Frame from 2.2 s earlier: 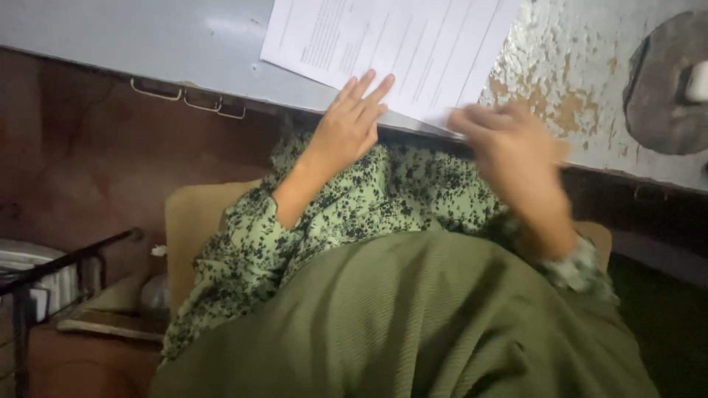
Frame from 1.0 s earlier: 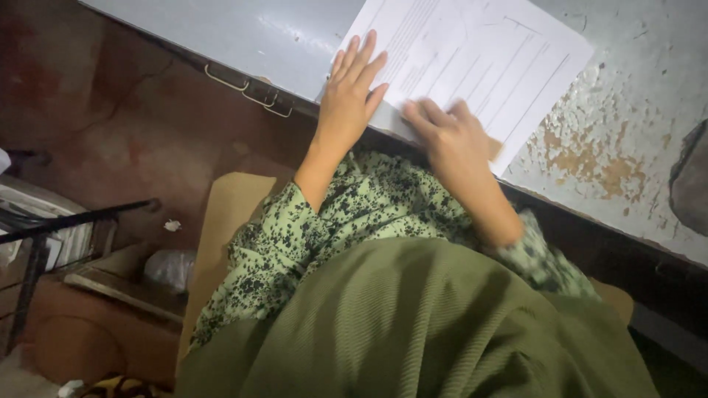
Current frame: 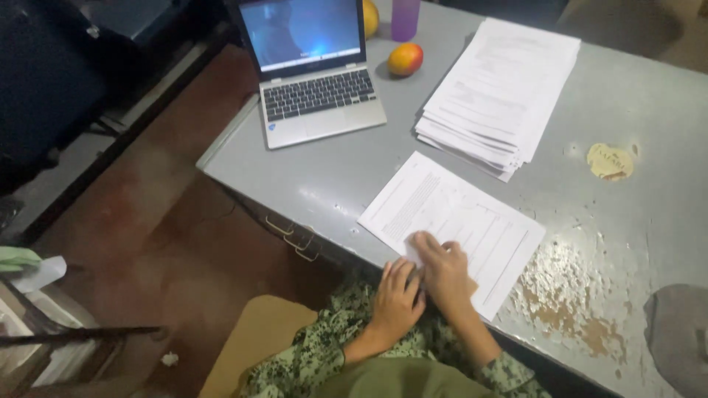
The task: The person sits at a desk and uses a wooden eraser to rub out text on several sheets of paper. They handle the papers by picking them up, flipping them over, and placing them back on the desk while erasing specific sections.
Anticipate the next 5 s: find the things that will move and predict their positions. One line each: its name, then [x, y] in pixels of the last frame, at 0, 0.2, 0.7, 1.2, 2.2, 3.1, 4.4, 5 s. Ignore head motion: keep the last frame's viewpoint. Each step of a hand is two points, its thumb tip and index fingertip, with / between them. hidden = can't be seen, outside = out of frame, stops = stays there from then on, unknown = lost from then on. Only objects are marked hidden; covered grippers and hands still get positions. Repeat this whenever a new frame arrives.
white printed paper sheet: [454, 224] [451, 228] [451, 238] [457, 251] [460, 244] [456, 256] [469, 240] [468, 248]
wooden eraser block: [462, 279] [490, 272] [549, 257] [440, 235] [422, 215] [506, 207] hidden hidden
left hand: [421, 291]/[420, 271] [425, 289]/[423, 271] [436, 276]/[416, 248] [426, 281]/[413, 269] [415, 273]/[410, 273] [413, 252]/[399, 223] [425, 255]/[419, 225] [437, 260]/[417, 224]
right hand: [427, 250]/[412, 237] [479, 213]/[470, 217] [548, 264]/[546, 240] [404, 249]/[394, 247] [379, 204]/[373, 196] [480, 173]/[476, 167] [434, 253]/[431, 233] [580, 256]/[581, 236]

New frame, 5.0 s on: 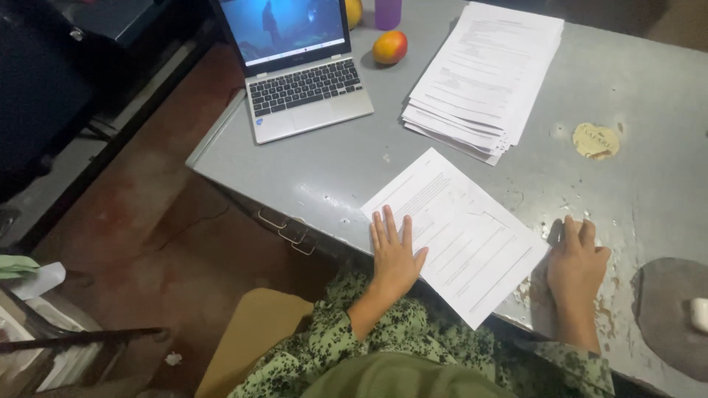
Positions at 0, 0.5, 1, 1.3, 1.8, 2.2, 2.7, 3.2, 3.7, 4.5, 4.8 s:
white printed paper sheet: [456, 234] [450, 241] [434, 235] [439, 242] [431, 240] [432, 237] [432, 235] [430, 234] [432, 235] [435, 237] [437, 239]
wooden eraser block: hidden [572, 242] [572, 259] [572, 259] [572, 259] [572, 259] [572, 259] [572, 259] [572, 259] [572, 259] [572, 247]
left hand: [427, 247]/[406, 214] [416, 288]/[436, 268] [402, 283]/[430, 269] [399, 288]/[429, 277] [422, 267]/[420, 249] [457, 246]/[469, 226] [457, 245]/[468, 227] [458, 245]/[469, 225] [457, 243]/[469, 224] [458, 250]/[473, 237] [462, 257]/[478, 242]
right hand: [566, 238]/[566, 218] [564, 239]/[572, 223] [496, 296]/[488, 296] [484, 299]/[493, 289] [511, 298]/[514, 294] [514, 286]/[520, 284] [511, 286]/[514, 278] [487, 269]/[505, 255] [490, 259]/[495, 257] [493, 270]/[504, 272] [549, 256]/[588, 239]

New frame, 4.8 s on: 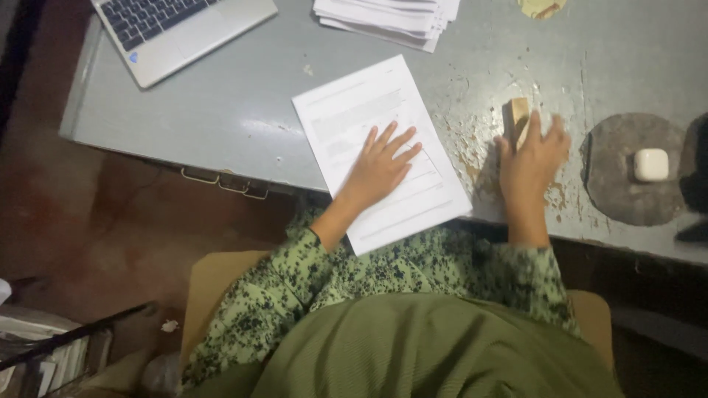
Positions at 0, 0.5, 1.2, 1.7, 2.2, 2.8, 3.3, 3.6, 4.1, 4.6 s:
white printed paper sheet: [382, 153] [362, 126] [364, 126] [365, 123] [362, 125] [374, 146] [369, 147] [377, 139] [394, 138] [398, 129]
wooden eraser block: [520, 127] [445, 173] [427, 151] [432, 112] [412, 119] [441, 110] [408, 151] [416, 146] [437, 160] [450, 135]
left hand: [411, 165]/[424, 146] [402, 189]/[380, 143] [404, 197]/[372, 142] [402, 194]/[366, 138] [402, 194]/[358, 135] [350, 131]/[367, 106] [373, 118]/[380, 88] [400, 133]/[399, 89] [420, 126]/[412, 77] [416, 115]/[416, 74]
right hand: [498, 142]/[535, 114] [425, 174]/[410, 170] [411, 158]/[396, 152] [408, 105]/[401, 98] [389, 119]/[376, 109] [429, 118]/[407, 106] [391, 162]/[378, 146] [391, 166]/[380, 156] [422, 158]/[401, 158] [439, 134]/[421, 131]

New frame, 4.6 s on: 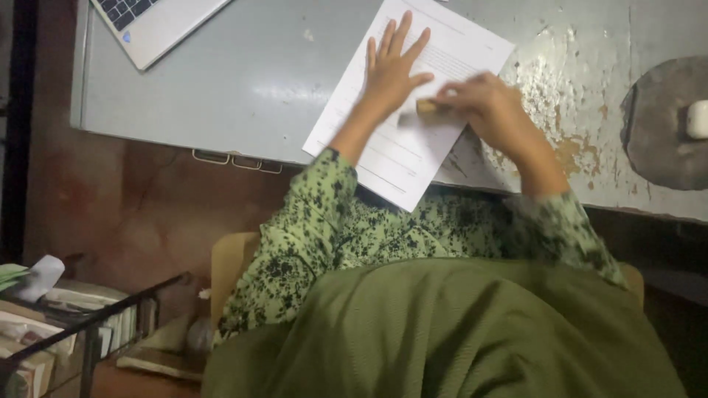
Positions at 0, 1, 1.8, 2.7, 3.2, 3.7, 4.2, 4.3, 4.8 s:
white printed paper sheet: [409, 94] [427, 101] [423, 91] [461, 81] [460, 74] [456, 78] [458, 82] [460, 86] [457, 93]
wooden eraser block: [465, 102] [484, 85] [426, 167] [455, 142] [466, 176] [443, 164] [453, 139] [456, 133] [529, 72]
left hand: [429, 77]/[427, 30] [434, 80]/[430, 22] [393, 110]/[416, 65] [433, 93]/[431, 42] [423, 122]/[427, 46] [408, 112]/[422, 53] [396, 125]/[421, 56] [404, 136]/[417, 63] [402, 144]/[405, 68]
right hand: [453, 101]/[432, 98] [462, 85]/[455, 83] [400, 173]/[388, 157] [423, 148]/[415, 133] [460, 181]/[427, 178] [433, 171]/[404, 134] [464, 170]/[445, 153] [447, 129]/[444, 101] [513, 89]/[511, 63]

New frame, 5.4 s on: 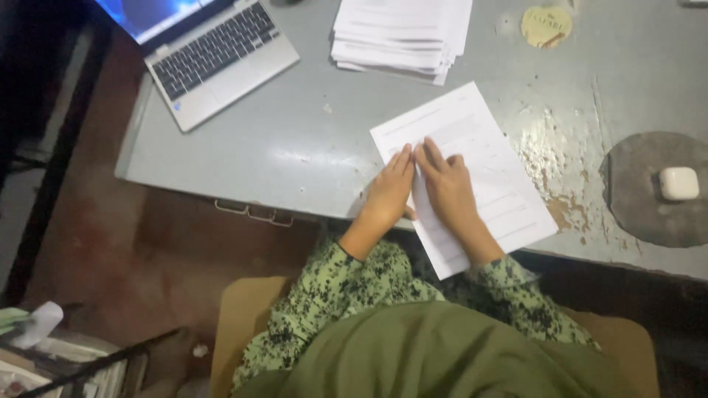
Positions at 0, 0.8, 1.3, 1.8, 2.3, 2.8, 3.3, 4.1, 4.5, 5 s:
white printed paper sheet: [465, 177] [461, 176] [461, 175] [436, 154] [419, 149] [413, 157] [420, 161] [423, 139] [426, 138] [421, 154]
wooden eraser block: hidden hidden hidden hidden [493, 126] [418, 184] [441, 159] [395, 193] [405, 227] [424, 181]
left hand: [412, 221]/[414, 156] [414, 222]/[401, 146] [400, 216]/[402, 147] [405, 202]/[374, 133] [390, 193]/[363, 124] [371, 159]/[365, 124] [392, 151]/[402, 129] [405, 131]/[400, 102] [405, 129]/[399, 102] [391, 154]/[401, 127]
right hand: [429, 172]/[414, 151] [429, 118]/[424, 95] [414, 200]/[409, 169] [553, 164]/[543, 125] [471, 110]/[472, 110] [408, 197]/[390, 184] [410, 150]/[428, 155] [390, 198]/[375, 186] [404, 221]/[386, 218] [415, 174]/[408, 166]

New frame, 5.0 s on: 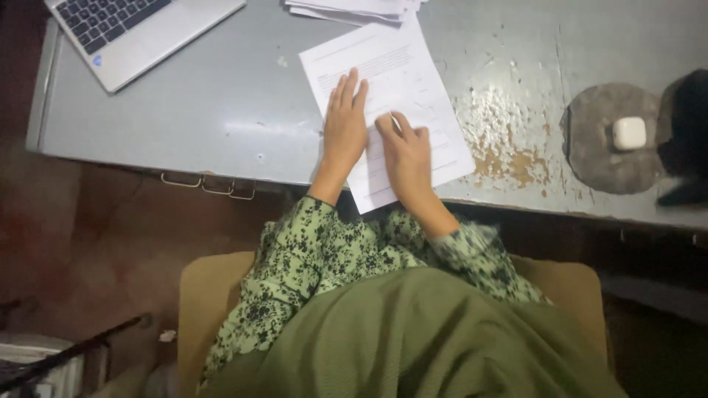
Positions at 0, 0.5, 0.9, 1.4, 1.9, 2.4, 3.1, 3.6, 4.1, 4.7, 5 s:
white printed paper sheet: [387, 111] [385, 110] [390, 144] [393, 162] [474, 144] [443, 154] [452, 152] [664, 76] [608, 50] [600, 38] [600, 38]
wooden eraser block: [394, 135] [469, 125] [535, 117] [553, 113] [553, 113] [553, 113] [553, 113] [547, 110] [500, 114] [518, 83] [521, 76]
left hand: [355, 112]/[365, 81] [388, 118]/[378, 79] [391, 155]/[388, 118] [393, 181]/[377, 144] [380, 184]/[369, 156] [399, 176]/[391, 141] [406, 178]/[399, 144] [530, 203]/[557, 165] [492, 172]/[513, 131] outside outside
right hand: [382, 131]/[375, 123] [485, 108]/[486, 100] [505, 121]/[528, 103] [445, 207]/[446, 203] [533, 178]/[545, 163] [534, 207]/[502, 202] [504, 215]/[504, 215] [634, 153]/[655, 154] [598, 133]/[668, 154] [503, 134]/[500, 117] [501, 132]/[506, 114]

